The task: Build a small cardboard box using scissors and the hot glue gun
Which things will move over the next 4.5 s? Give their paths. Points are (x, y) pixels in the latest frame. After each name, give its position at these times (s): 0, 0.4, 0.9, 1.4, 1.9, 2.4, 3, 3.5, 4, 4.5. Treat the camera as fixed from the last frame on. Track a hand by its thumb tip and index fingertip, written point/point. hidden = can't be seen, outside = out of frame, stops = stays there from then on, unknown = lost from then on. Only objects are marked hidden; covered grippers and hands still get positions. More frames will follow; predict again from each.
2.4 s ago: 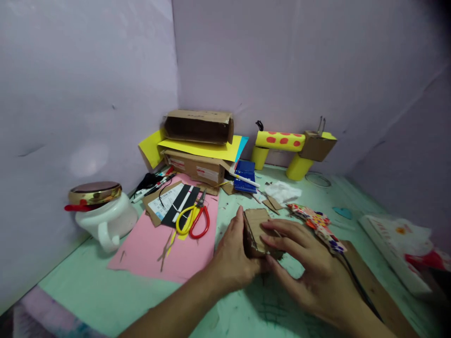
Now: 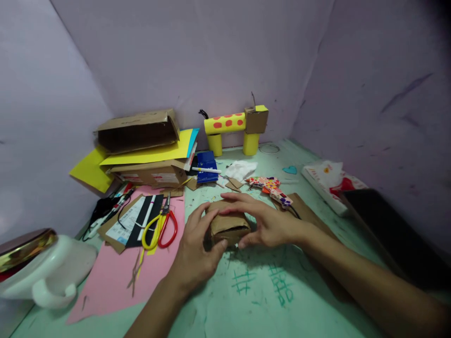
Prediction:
small brown cardboard box: (227, 226) (224, 223) (222, 218) (210, 218) (214, 218) (215, 219) (215, 215) stops
floral hot glue gun: (268, 187) (268, 187) (268, 187) (266, 185) (277, 169) (272, 215) (250, 234) (247, 234) (251, 232) (246, 235)
left hand: (221, 240)/(219, 210) (221, 236)/(210, 209) (216, 230)/(203, 205) (208, 226)/(196, 207) (203, 231)/(198, 205) (205, 236)/(198, 205) (209, 239)/(200, 204) stops
right hand: (238, 249)/(218, 212) (235, 248)/(218, 195) (266, 196)/(261, 185) (266, 194)/(277, 197) (265, 188)/(274, 192) (276, 235)/(268, 228) (258, 257)/(254, 252) (255, 260)/(255, 258) (255, 257)/(254, 257) (249, 259)/(253, 263)

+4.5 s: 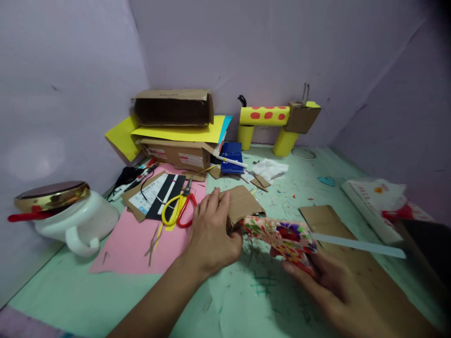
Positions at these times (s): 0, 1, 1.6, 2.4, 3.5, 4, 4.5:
floral hot glue gun: (280, 236) (295, 232) (306, 226) (314, 225) (303, 230) (305, 229) hidden
right hand: (278, 261)/(279, 267) (292, 253)/(285, 252) (299, 249)/(295, 244) (304, 246)/(302, 241) (299, 251)/(295, 248) (301, 250)/(301, 250) unknown

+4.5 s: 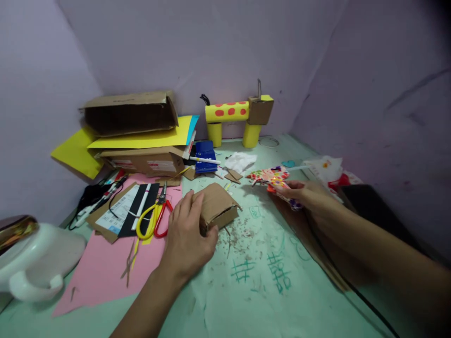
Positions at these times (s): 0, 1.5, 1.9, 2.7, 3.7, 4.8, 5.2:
small brown cardboard box: (217, 207) (218, 209) (215, 211) (219, 210) (223, 206) (229, 207) (230, 211)
left hand: (211, 224)/(203, 194) (209, 216)/(205, 194) (205, 210)/(208, 196) (209, 208)/(210, 200) (226, 219)/(220, 194) (236, 228)/(210, 187) (236, 224)/(222, 182)

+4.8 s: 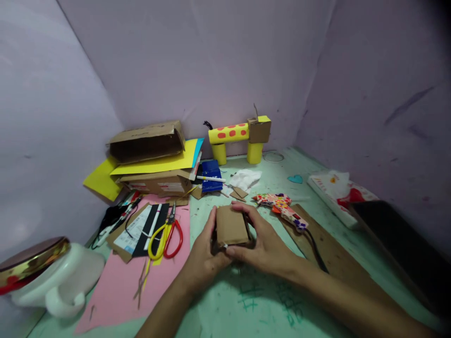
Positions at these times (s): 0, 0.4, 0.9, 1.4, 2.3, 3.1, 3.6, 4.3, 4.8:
small brown cardboard box: (232, 228) (232, 232) (227, 229) (230, 230) (229, 225) (241, 233) (244, 237) stops
left hand: (237, 250)/(215, 206) (238, 246)/(224, 204) (214, 234)/(218, 231) (223, 238)/(219, 222) (229, 249)/(223, 212) (239, 246)/(228, 215) (236, 245)/(238, 215) (227, 222)/(242, 225) (237, 230)/(246, 217)
right hand: (227, 249)/(231, 208) (225, 247)/(226, 210) (225, 243)/(226, 201) (224, 247)/(225, 206) (255, 213)/(255, 199) (246, 232)/(245, 231) (248, 237)/(250, 241) (250, 239)/(251, 243) (250, 240)/(251, 245)

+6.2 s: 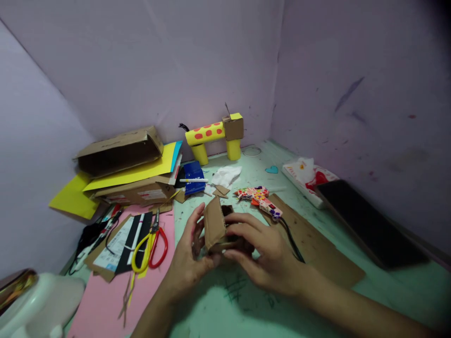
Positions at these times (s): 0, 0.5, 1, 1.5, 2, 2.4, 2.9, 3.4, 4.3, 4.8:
small brown cardboard box: (222, 230) (214, 233) (209, 231) (208, 231) (206, 228) (208, 224) (209, 224) (209, 223) (206, 225) (203, 225)
floral hot glue gun: (257, 198) (257, 198) (255, 197) (267, 185) (254, 227) (252, 235) (250, 237) (250, 238) (255, 225) (258, 221)
left hand: (222, 253)/(204, 205) (212, 252)/(190, 206) (206, 254)/(187, 206) (205, 248)/(189, 208) (207, 245)/(189, 207) (218, 246)/(193, 207) (219, 246)/(193, 208) (219, 243)/(193, 207) (209, 242)/(186, 207) (206, 242)/(184, 208)
right hand: (229, 248)/(223, 240) (252, 201)/(252, 192) (258, 211)/(271, 212) (266, 208)/(263, 203) (256, 251)/(248, 242) (255, 256)/(250, 256) (253, 259)/(248, 260) (249, 258)/(245, 260) (251, 245)/(250, 240) (254, 241)/(250, 232)

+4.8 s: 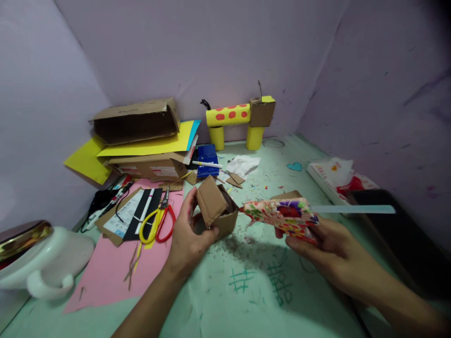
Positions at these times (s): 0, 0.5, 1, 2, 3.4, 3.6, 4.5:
small brown cardboard box: (217, 209) (215, 206) (215, 206) (220, 216) (231, 243) (230, 246) (233, 223)
floral hot glue gun: (285, 215) (282, 219) (280, 219) (281, 195) (286, 202) stops
left hand: (219, 226)/(198, 188) (219, 226)/(195, 186) (218, 226)/(195, 188) (216, 231)/(199, 191) (235, 268)/(226, 200) (232, 280)/(228, 203) (221, 225)/(226, 204)
right hand: (279, 236)/(271, 225) (277, 240)/(269, 230) (276, 240)/(271, 236) (282, 204)/(286, 207) (246, 279)/(227, 215) (244, 278)/(225, 216) (263, 236)/(242, 192)

